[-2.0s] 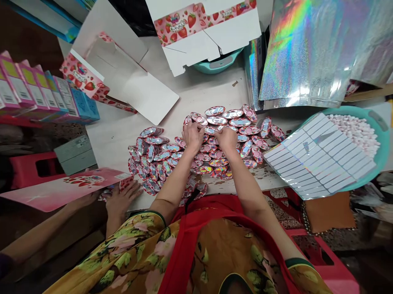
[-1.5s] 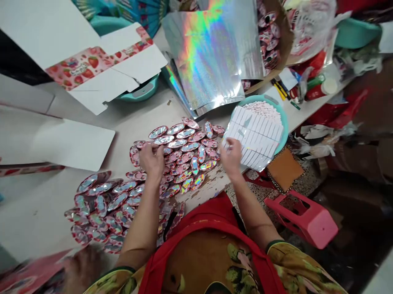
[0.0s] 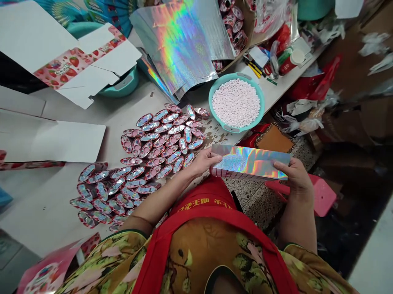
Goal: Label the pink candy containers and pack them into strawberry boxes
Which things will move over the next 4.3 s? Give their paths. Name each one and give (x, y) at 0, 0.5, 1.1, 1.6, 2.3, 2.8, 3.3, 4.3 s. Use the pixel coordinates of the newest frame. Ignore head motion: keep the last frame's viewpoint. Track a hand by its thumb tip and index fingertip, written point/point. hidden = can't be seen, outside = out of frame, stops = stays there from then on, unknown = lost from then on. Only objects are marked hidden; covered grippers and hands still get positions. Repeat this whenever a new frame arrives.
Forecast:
holographic sticker sheet: (251, 162) (230, 170) (203, 172) (191, 170) (190, 169) (191, 169) (190, 169) (187, 172)
left hand: (224, 159)/(222, 155) (213, 175)/(208, 175) (186, 183)/(184, 187) (198, 163)/(197, 156) (203, 154)/(203, 158) (194, 158)/(192, 161) (188, 160)/(188, 162) (179, 169)/(178, 171)
right hand: (272, 163)/(271, 162) (248, 165)/(249, 167) (219, 157)/(219, 158) (207, 156)/(208, 155) (204, 152)/(207, 154) (201, 151)/(202, 151) (194, 155)/(196, 157) (183, 163)/(185, 164)

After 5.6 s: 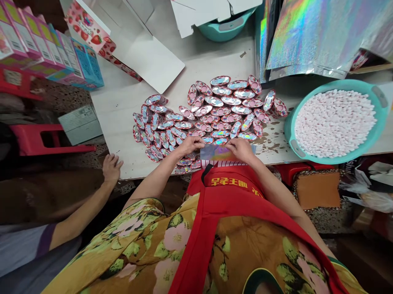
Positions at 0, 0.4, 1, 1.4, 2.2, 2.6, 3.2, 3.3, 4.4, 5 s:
bunch of pink candy containers: (161, 131) (161, 131) (161, 131) (161, 131) (161, 131) (160, 134) (167, 135) (164, 135) (135, 137) (137, 133)
small holographic sticker: hidden hidden (221, 147) (222, 130) hidden hidden hidden hidden hidden hidden
left hand: (205, 146)/(203, 146) (217, 144)/(218, 141) (218, 150)/(216, 152) (218, 126)/(213, 128) (212, 109)/(209, 109) (173, 150)/(165, 147) (200, 161)/(176, 165) (196, 158)/(173, 164) (185, 127)/(184, 121) (159, 116)/(158, 117)
right hand: (227, 145)/(227, 148) (226, 145)/(226, 148) (225, 143)/(226, 145) (227, 127)/(228, 134) (229, 111)/(234, 112) (221, 108)/(225, 104) (191, 159)/(179, 138) (186, 157)/(175, 133) (173, 116)/(172, 115) (147, 110)/(143, 110)

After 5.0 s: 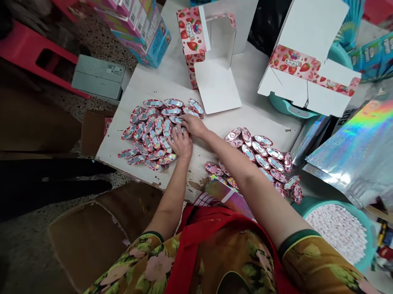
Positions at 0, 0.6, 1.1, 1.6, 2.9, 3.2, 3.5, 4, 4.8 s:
holographic sticker sheet: (224, 196) (224, 196) (225, 205) (227, 207) (227, 201) (227, 201) (227, 201) (230, 202) (231, 205)
small holographic sticker: hidden hidden hidden hidden (230, 181) (234, 168) (235, 164) hidden hidden
left hand: (191, 133)/(188, 130) (228, 154)/(224, 145) (226, 192)/(227, 183) (228, 192)/(231, 191) (229, 178)/(222, 176) (227, 164)/(227, 166) (228, 159)/(227, 160) (234, 194)/(233, 190) (234, 190)/(229, 190)
right hand: (184, 121)/(179, 117) (246, 174)/(244, 167) (229, 196)/(231, 191) (235, 192)/(232, 192) (234, 183)/(233, 186) (239, 172)/(238, 175) (242, 169)/(242, 171) (237, 197)/(239, 197) (246, 190)/(240, 190)

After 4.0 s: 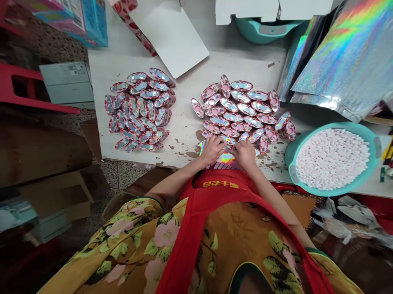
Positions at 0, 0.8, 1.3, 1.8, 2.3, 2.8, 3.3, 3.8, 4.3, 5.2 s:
small holographic sticker: hidden (227, 140) (230, 135) (230, 132) (230, 131) (230, 131) hidden hidden hidden hidden
small holographic sticker: hidden hidden hidden hidden hidden (232, 152) (239, 133) (242, 127) (241, 127) hidden
left hand: (227, 148)/(226, 145) (221, 142)/(218, 143) (222, 132)/(222, 133) (220, 128)/(219, 129) (232, 151)/(234, 150) (229, 154)/(226, 155) (232, 131)/(231, 132) (232, 122)/(230, 122) (207, 145)/(205, 140) (208, 157)/(208, 160)
right hand: (231, 150)/(233, 150) (235, 140)/(231, 143) (234, 138)/(236, 142) (240, 134)/(243, 135) (238, 150)/(237, 152) (239, 145)/(237, 149) (245, 136)/(247, 140) (253, 128)/(255, 126) (219, 150)/(222, 145) (222, 143)/(221, 144)

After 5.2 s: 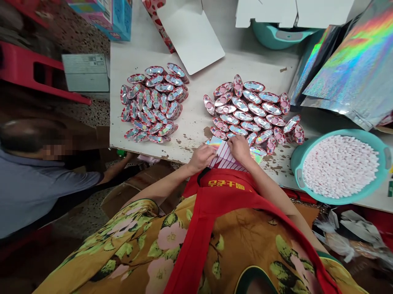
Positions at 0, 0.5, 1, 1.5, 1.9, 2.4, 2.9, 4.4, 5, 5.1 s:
small holographic sticker: (221, 145) (218, 135) (219, 133) (219, 133) (219, 133) (219, 133) hidden hidden hidden hidden
left hand: (216, 153)/(215, 156) (213, 131)/(211, 132) (211, 128)/(209, 126) (211, 141)/(210, 141) (218, 148)/(221, 144) (215, 147)/(219, 146) (213, 136)/(210, 137) (236, 147)/(233, 146) (241, 156)/(246, 155) (239, 160)/(241, 161)
right hand: (230, 141)/(228, 142) (223, 139)/(225, 143) (227, 136)/(229, 139) (223, 145)/(224, 145) (226, 142)/(226, 145) (227, 142)/(226, 144) (220, 138)/(220, 140) (244, 151)/(245, 150) (250, 152)/(249, 156) (250, 152)/(248, 155)

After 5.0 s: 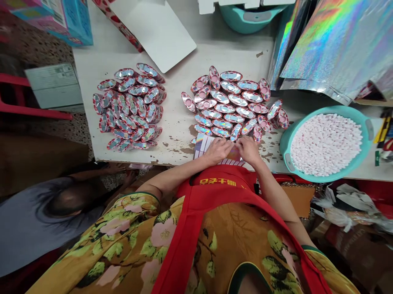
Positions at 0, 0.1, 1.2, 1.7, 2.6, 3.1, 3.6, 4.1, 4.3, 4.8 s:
holographic sticker sheet: (221, 150) (222, 151) (213, 146) (213, 146) (222, 149) stops
small holographic sticker: hidden hidden hidden hidden hidden (235, 128) (199, 81) (192, 63) (191, 69) (191, 69)
left hand: (228, 149)/(233, 147) (227, 153)/(230, 154) (180, 92)/(182, 94) (182, 91)/(182, 88) (233, 146)/(237, 146) (227, 134)/(222, 135) (200, 97)/(198, 100) (193, 87)/(194, 88) (190, 86)/(191, 87) (192, 91)/(191, 90)
right hand: (238, 143)/(237, 147) (238, 143)/(237, 147) (192, 107)/(196, 112) (191, 107)/(198, 103) (242, 143)/(241, 145) (238, 134)/(235, 133) (213, 97)/(218, 103) (209, 79)/(212, 76) (213, 70)/(216, 66) (216, 82)/(218, 82)

